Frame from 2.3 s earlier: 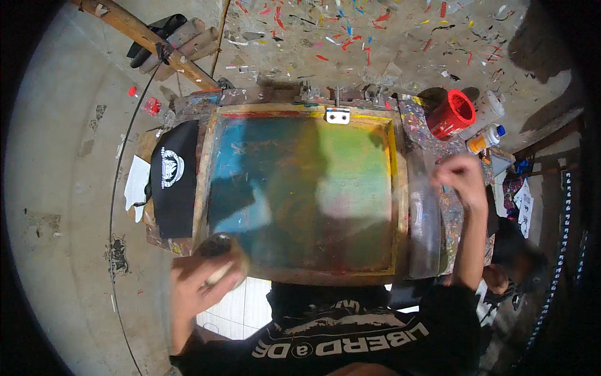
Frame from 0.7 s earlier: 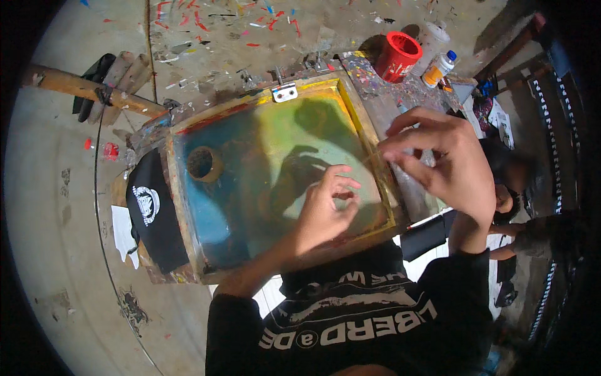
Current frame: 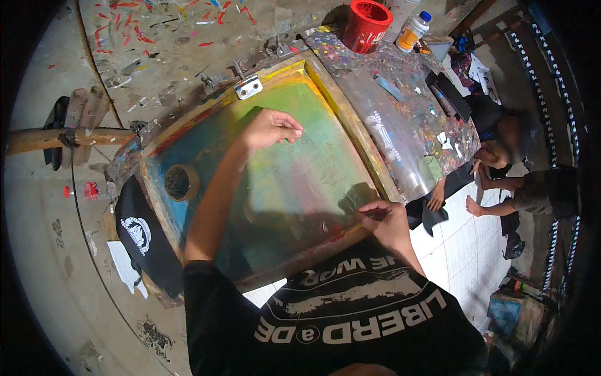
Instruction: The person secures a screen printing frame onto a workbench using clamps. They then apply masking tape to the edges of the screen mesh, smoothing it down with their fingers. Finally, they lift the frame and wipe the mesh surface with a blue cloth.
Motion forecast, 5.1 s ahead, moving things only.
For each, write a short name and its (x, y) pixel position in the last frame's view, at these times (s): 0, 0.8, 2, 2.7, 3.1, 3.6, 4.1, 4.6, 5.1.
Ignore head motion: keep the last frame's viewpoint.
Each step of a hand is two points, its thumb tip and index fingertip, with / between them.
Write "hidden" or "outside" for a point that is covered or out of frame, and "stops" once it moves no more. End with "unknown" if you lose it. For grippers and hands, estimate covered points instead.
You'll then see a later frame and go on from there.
roll of clear packing tape: (181, 182) (181, 182) (181, 182) (180, 182) (184, 181) (200, 222) (229, 278) (235, 373) (200, 272)
strip of clear tape: hidden hidden hidden hidden hidden hidden (253, 191) (438, 289) (391, 199)
left hand: (300, 136)/(299, 133) (302, 139)/(302, 124) (328, 157)/(310, 128) (207, 183)/(184, 171) (200, 192)/(197, 190) (215, 237)/(209, 233) (238, 269)/(228, 264) outside (220, 269)/(210, 267)
right hand: (361, 217)/(362, 210) (350, 220)/(363, 198) (336, 229)/(340, 222) (225, 151)/(207, 126) (213, 186)/(198, 162) (219, 191)/(214, 187) (277, 132)/(277, 132) (508, 206)/(509, 197) (427, 186)/(427, 177)

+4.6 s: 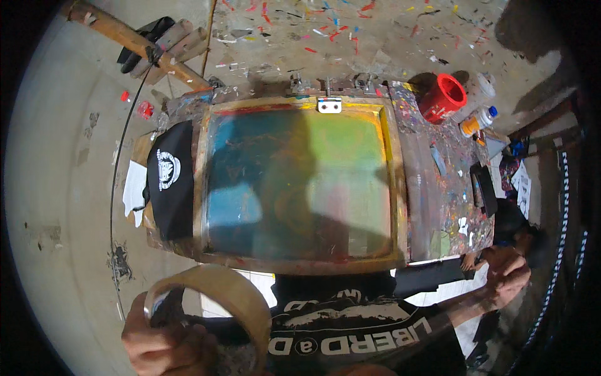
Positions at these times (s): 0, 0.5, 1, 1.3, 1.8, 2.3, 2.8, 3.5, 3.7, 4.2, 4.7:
roll of clear packing tape: (208, 320) (226, 223) (249, 148) (249, 148) (249, 148) (249, 148) (249, 148) (249, 148) (249, 148) (264, 181) (277, 262)
strip of clear tape: (413, 324) (401, 249) (399, 225) (391, 209) (371, 205) (368, 207) (367, 207) (364, 209) hidden hidden hidden
left hand: (237, 375)/(235, 369) (244, 230)/(239, 222) (314, 193)/(298, 152) (352, 209)/(360, 195) (363, 170)/(362, 167) (360, 176)/(365, 164) (366, 174)/(371, 150) (373, 194)/(372, 168) (337, 164)/(337, 145) (267, 195)/(261, 186) (294, 291)/(298, 278)
right hand: (493, 292)/(496, 286) (433, 251)/(437, 243) (424, 231)/(417, 216) (425, 231)/(424, 221) (375, 250)/(378, 243) (366, 252)/(388, 240) (364, 255)/(390, 237) (357, 254)/(363, 247) (340, 180)/(343, 173) (298, 176)/(297, 175) (416, 286)/(421, 282)

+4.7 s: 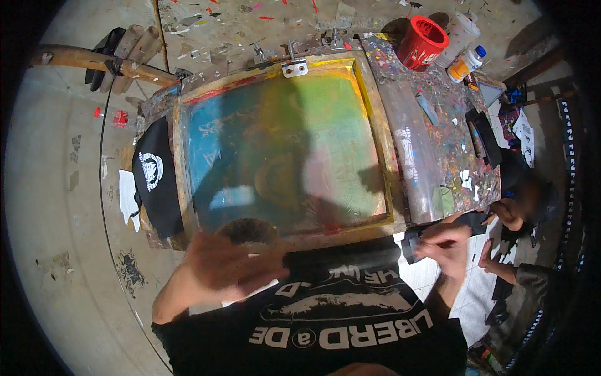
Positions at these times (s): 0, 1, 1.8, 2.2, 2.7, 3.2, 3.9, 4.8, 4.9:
roll of clear packing tape: (248, 244) (232, 153) (238, 161) stops
strip of clear tape: (352, 257) (373, 227) (341, 224) (338, 236) (337, 234) stops
left hand: (274, 273)/(273, 259) (254, 153)/(250, 142) (310, 238)/(304, 232) (300, 248)/(297, 242) (293, 234)/(293, 233) (294, 229)/(293, 228) (296, 226)/(293, 226) (333, 252)/(330, 232) (333, 256)/(331, 234)
right hand: (417, 253)/(422, 249) (402, 222)/(400, 213) (374, 223)/(371, 219) (381, 235)/(378, 230) (377, 226)/(377, 222) (373, 219)/(376, 216) (370, 219)/(376, 218) (341, 241)/(338, 227) (346, 248)/(346, 229)

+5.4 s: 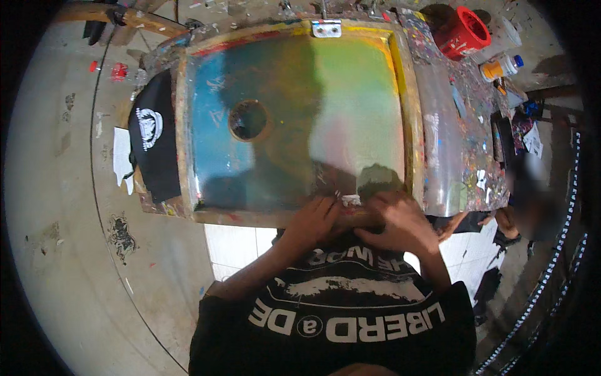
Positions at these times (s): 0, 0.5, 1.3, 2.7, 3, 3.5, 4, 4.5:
roll of clear packing tape: (250, 121) (250, 121) (251, 129) (304, 187) (305, 197) (252, 212) (242, 332) (211, 248)
strip of clear tape: hidden hidden hidden hidden hidden (341, 215) (440, 329) (422, 197)
left hand: (337, 229)/(335, 207) (280, 155)/(262, 136) (261, 152)/(260, 144) (290, 214)/(294, 202) (298, 228)/(296, 209) (279, 219)/(277, 205) (271, 348)/(279, 366) (259, 242)/(255, 237)
right hand: (364, 224)/(368, 200) (287, 124)/(262, 87) (267, 127)/(261, 106) (343, 191)/(347, 183) (338, 203)/(350, 191) (392, 215)/(393, 210) (501, 298)/(510, 289) (447, 199)/(450, 195)

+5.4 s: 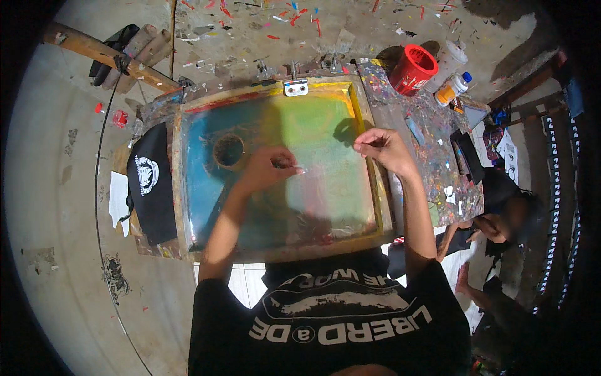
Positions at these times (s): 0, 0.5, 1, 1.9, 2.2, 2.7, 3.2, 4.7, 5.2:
roll of clear packing tape: (230, 152) (230, 152) (230, 152) (230, 152) (230, 152) (230, 152) (242, 173) (205, 132) (215, 133)
strip of clear tape: (329, 158) (319, 158) (318, 159) (317, 150) (317, 153) hidden hidden hidden hidden
strip of clear tape: hidden hidden hidden hidden hidden hidden hidden (371, 189) (317, 138)
left hand: (297, 172)/(295, 166) (284, 173)/(279, 166) (283, 171)/(275, 159) (279, 163)/(277, 148) (303, 172)/(301, 163) (275, 175)/(260, 157) (251, 189)/(249, 185) (230, 134)/(225, 127) (297, 166)/(285, 139)
right hand: (355, 148)/(356, 145) (357, 161)/(358, 151) (356, 163)/(359, 149) (355, 160)/(357, 148) (338, 165)/(343, 150) (286, 137)/(282, 119) (271, 179)/(265, 169) (390, 188)/(389, 182) (345, 140)/(344, 134)

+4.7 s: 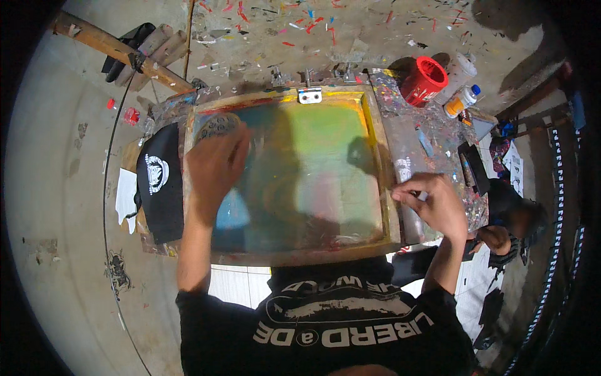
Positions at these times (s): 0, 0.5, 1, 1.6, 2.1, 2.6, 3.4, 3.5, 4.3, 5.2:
roll of clear packing tape: (221, 134) (228, 136) (228, 136) (228, 136) (228, 136) (228, 136) (227, 138) (228, 138) (228, 212) (165, 299)
strip of clear tape: (380, 197) (330, 147) (328, 159) (323, 154) (323, 157) (317, 155) hidden hidden hidden hidden
strip of clear tape: hidden hidden hidden hidden hidden hidden hidden hidden (322, 221) (358, 239)
left hand: (245, 138)/(241, 131) (308, 172)/(298, 146) (295, 164)/(292, 163) (288, 161)/(282, 148) (289, 163)/(279, 144) (282, 164)/(280, 146) (247, 152)/(233, 138) (245, 152)/(232, 139) (259, 222)/(251, 211) (202, 327)/(178, 316)
right hand: (399, 198)/(398, 191) (357, 150)/(356, 143) (364, 152)/(363, 152) (362, 160)/(362, 146) (359, 163)/(363, 146) (353, 166)/(357, 153) (281, 145)/(275, 120) (269, 141)/(261, 114) (380, 221)/(379, 219) (409, 214)/(411, 211)

